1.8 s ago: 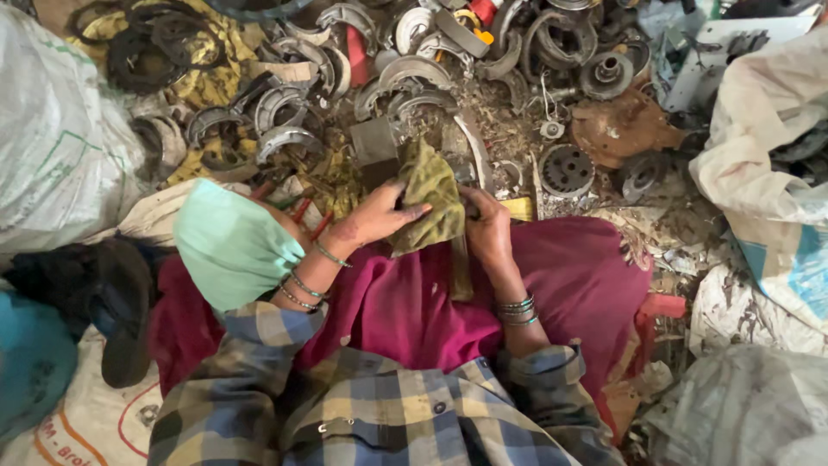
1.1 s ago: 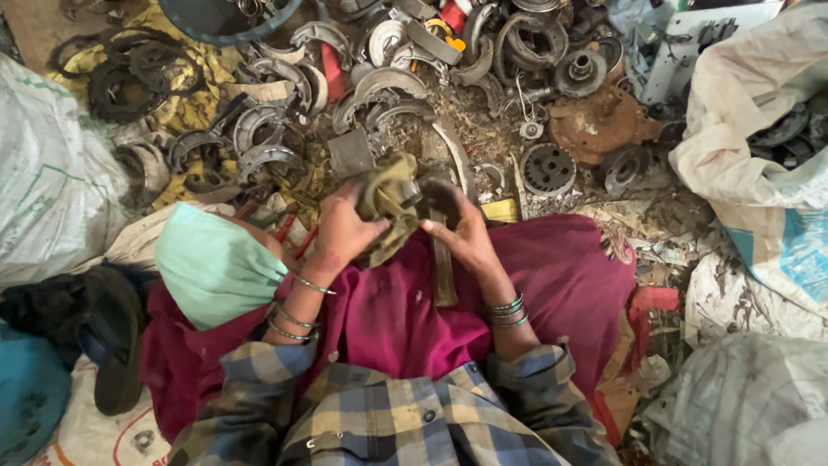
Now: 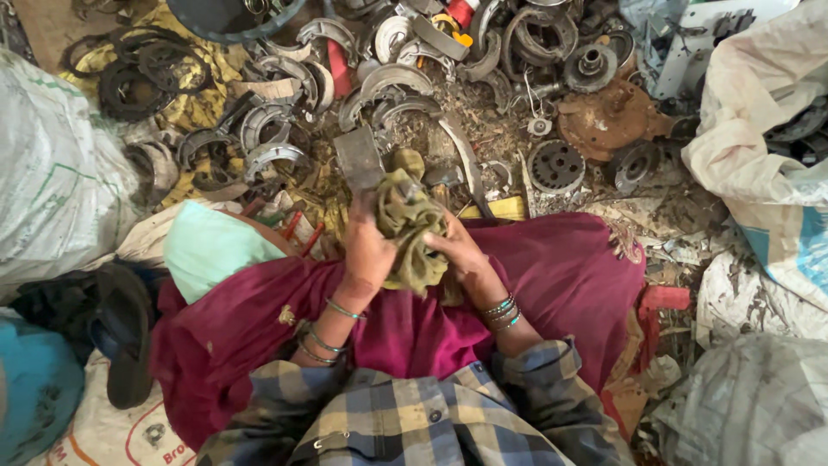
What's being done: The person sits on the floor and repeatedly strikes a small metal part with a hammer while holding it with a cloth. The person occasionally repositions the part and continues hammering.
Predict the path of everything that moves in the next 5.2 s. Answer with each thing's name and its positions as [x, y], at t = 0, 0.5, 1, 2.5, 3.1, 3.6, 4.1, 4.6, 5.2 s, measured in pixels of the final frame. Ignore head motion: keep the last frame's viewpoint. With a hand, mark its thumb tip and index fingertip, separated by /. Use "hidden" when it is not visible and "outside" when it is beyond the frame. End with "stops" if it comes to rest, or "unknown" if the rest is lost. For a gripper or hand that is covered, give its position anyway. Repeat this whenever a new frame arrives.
olive-green cloth: [411, 230] [445, 212] [422, 208] [336, 186] [352, 197] [361, 206] [359, 209] stops
small round metal part: hidden hidden hidden [316, 160] [329, 154] [336, 154] [340, 153] stops
wooden-handled hammer: [452, 287] [452, 287] [452, 287] [418, 237] [410, 229] [344, 192] [285, 190] [257, 119] [304, 75]
left hand: [415, 221]/[387, 186] [418, 251]/[402, 194] [393, 223]/[387, 180] [323, 188]/[315, 151] [356, 194]/[337, 162] [357, 189]/[343, 177] [356, 185]/[345, 177] [354, 192]/[343, 183] [351, 191]/[340, 175]
right hand: [422, 235]/[417, 199] [476, 212]/[464, 211] [448, 219]/[444, 197] [449, 215]/[454, 198] [452, 224]/[447, 234] [417, 231]/[438, 211] [385, 214]/[402, 185] [386, 195]/[389, 166] [417, 156]/[416, 135]

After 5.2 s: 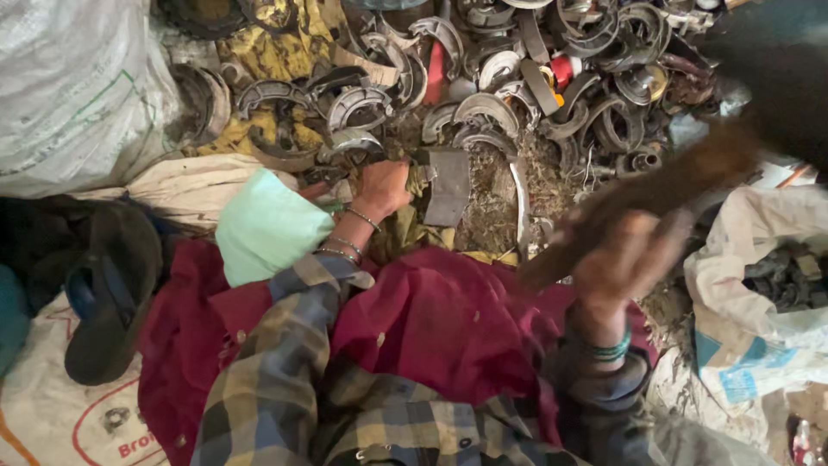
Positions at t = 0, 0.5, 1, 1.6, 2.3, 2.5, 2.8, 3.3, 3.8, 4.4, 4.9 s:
wooden-handled hammer: [705, 162] [548, 166] [469, 197] [465, 198] [610, 205] [568, 196] [485, 209] [530, 177] [473, 198] [467, 189] [707, 186]
left hand: [408, 194]/[401, 173] [404, 185]/[399, 176] [399, 187]/[396, 181] [403, 190]/[397, 182] [402, 199]/[383, 183] [408, 200]/[394, 183] [409, 200]/[399, 186] [402, 196]/[397, 189] [405, 184]/[403, 179] stops
right hand: [638, 228]/[620, 204] [536, 204]/[532, 201] [468, 222]/[479, 215] [467, 219]/[484, 217] [587, 247]/[574, 233] [546, 234]/[539, 222] [474, 235]/[489, 228] [513, 216]/[518, 210] [469, 225]/[487, 215] [467, 212]/[483, 207] [564, 190]/[566, 172]

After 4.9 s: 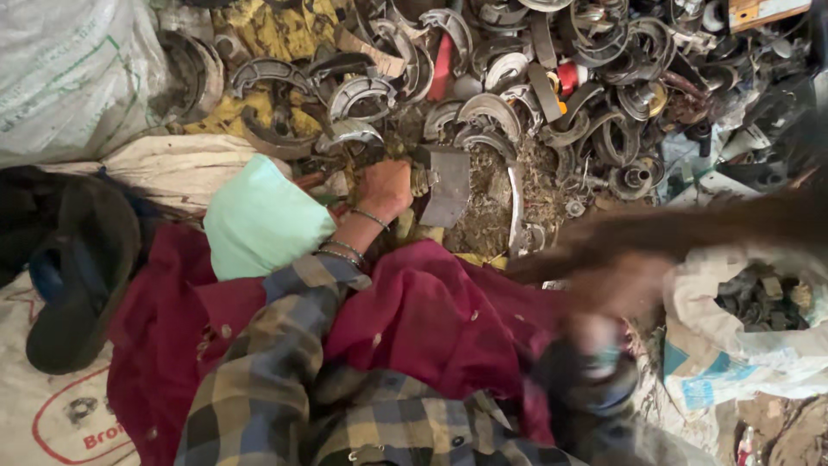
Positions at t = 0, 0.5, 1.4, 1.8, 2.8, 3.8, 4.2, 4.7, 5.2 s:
wooden-handled hammer: [712, 223] [738, 211] [586, 198] [657, 156] [496, 207] [734, 191] [486, 198] [729, 225] [736, 178]
right hand: [572, 210]/[576, 193] [655, 217]/[647, 204] [499, 216]/[504, 215] [600, 209]/[586, 203] [481, 218]/[492, 219] [701, 212]/[668, 196] [486, 229]/[489, 213] [594, 200]/[603, 187] [672, 232]/[628, 221]

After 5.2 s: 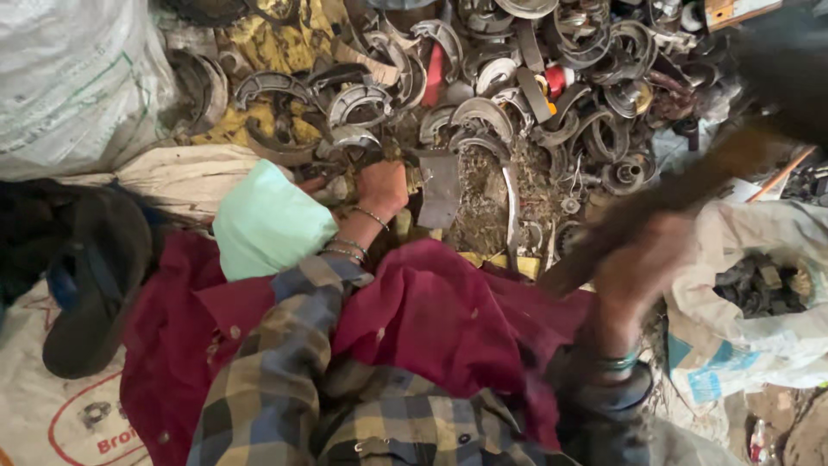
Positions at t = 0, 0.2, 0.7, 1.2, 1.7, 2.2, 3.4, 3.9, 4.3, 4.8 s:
wooden-handled hammer: [724, 162] [712, 217] [659, 143] [484, 194] [596, 187] [720, 174] [566, 156] [489, 187] [711, 213] [491, 182]
right hand: [665, 216]/[624, 207] [577, 217]/[573, 201] [616, 204]/[596, 196] [475, 223]/[483, 218] [498, 220]/[503, 212] [644, 226]/[607, 211] [557, 207]/[550, 212] [487, 224]/[489, 209] [579, 200]/[585, 189] [496, 218]/[489, 219]

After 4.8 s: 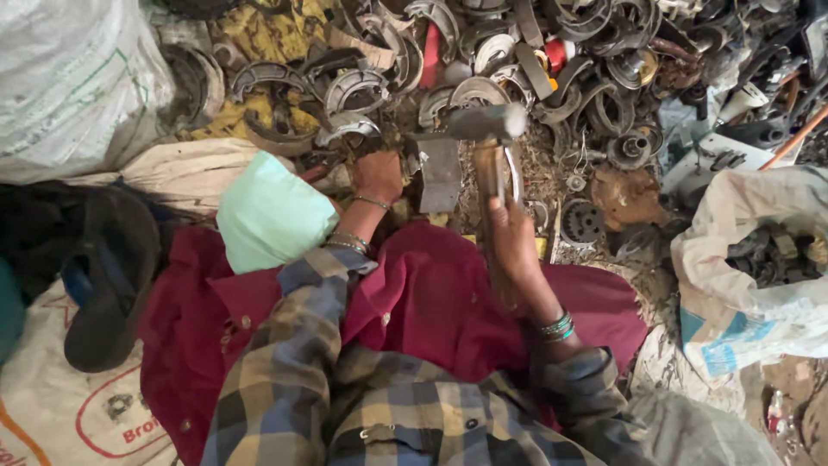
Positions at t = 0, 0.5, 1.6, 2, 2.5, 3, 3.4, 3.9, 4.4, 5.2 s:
olive-green cloth: [401, 205] [402, 203] [405, 205] [406, 200] [406, 201] [410, 187] [418, 173] [485, 214] [415, 183] [422, 181]
small round metal part: [405, 148] hidden [411, 152] [413, 145] [411, 148] [406, 149] [401, 151] [479, 222] [570, 218] [564, 222]
wooden-handled hammer: [489, 168] [567, 175] [611, 168] [630, 153] [544, 155] [578, 225] [546, 249] [566, 249] stops
left hand: [390, 171]/[390, 173] [389, 179]/[389, 177] [394, 178]/[393, 176] [394, 175]/[394, 174] [393, 180]/[392, 175] [401, 181]/[390, 168] [412, 173]/[390, 131] [453, 227]/[457, 185] [384, 194]/[382, 158] [437, 114]/[410, 109]
right hand: [496, 204]/[490, 206] [555, 192]/[541, 188] [526, 137]/[562, 130] [551, 135]/[586, 127] [507, 143]/[528, 141] [557, 213]/[555, 224] [544, 233]/[540, 234] [477, 241]/[498, 212] [587, 221]/[581, 217] [497, 171]/[490, 168]

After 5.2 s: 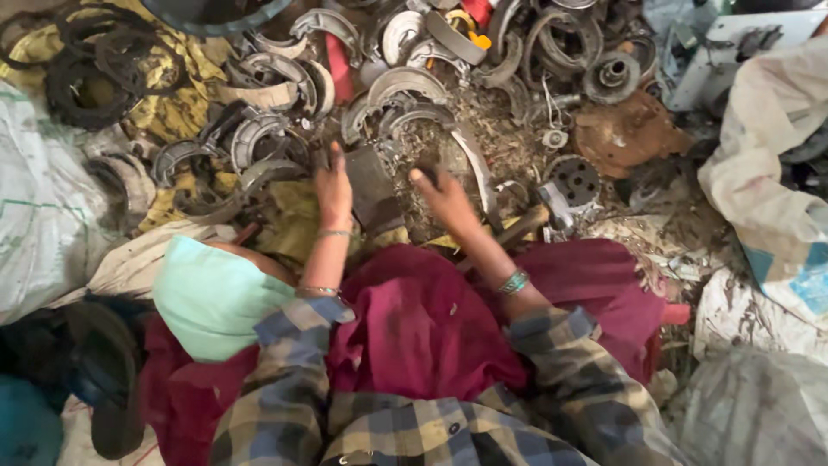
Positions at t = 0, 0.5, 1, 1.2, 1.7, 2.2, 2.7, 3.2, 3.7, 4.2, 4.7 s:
olive-green cloth: [291, 220] [291, 220] [291, 220] [291, 220] [291, 220] [291, 220] [291, 220] [291, 220] [291, 220] [291, 220] [351, 246]
small round metal part: [512, 198] [512, 198] [512, 198] [512, 198] [512, 198] [512, 198] [495, 210] [490, 208] [489, 211] [456, 249] [460, 227]
grey metal anvil block: [371, 185] [365, 182] [435, 171] [431, 161] [430, 145] [437, 157] [430, 172] stops
dark curved brake shoe: [225, 124] [225, 124] [225, 124] [225, 124] [225, 124] [225, 124] [225, 124] [232, 124] [234, 118] [376, 192] [420, 139]
left hand: [337, 140]/[324, 140] [361, 168]/[360, 169] [435, 180]/[432, 183] [434, 170]/[427, 159] [437, 155]/[423, 134] [424, 155]/[400, 132] [141, 131]/[122, 123] [232, 134]/[206, 120] [228, 129]/[215, 132] [366, 208]/[359, 196] [363, 252]/[343, 204]
right hand: [416, 172]/[419, 166] [376, 208]/[391, 182] [452, 189]/[455, 178] [454, 168]/[450, 160] [458, 155]/[453, 158] [464, 147]/[455, 150] [493, 218]/[502, 205] [480, 207]/[484, 201] [474, 210]/[480, 203] [466, 227]/[448, 226] [460, 225]/[471, 206]

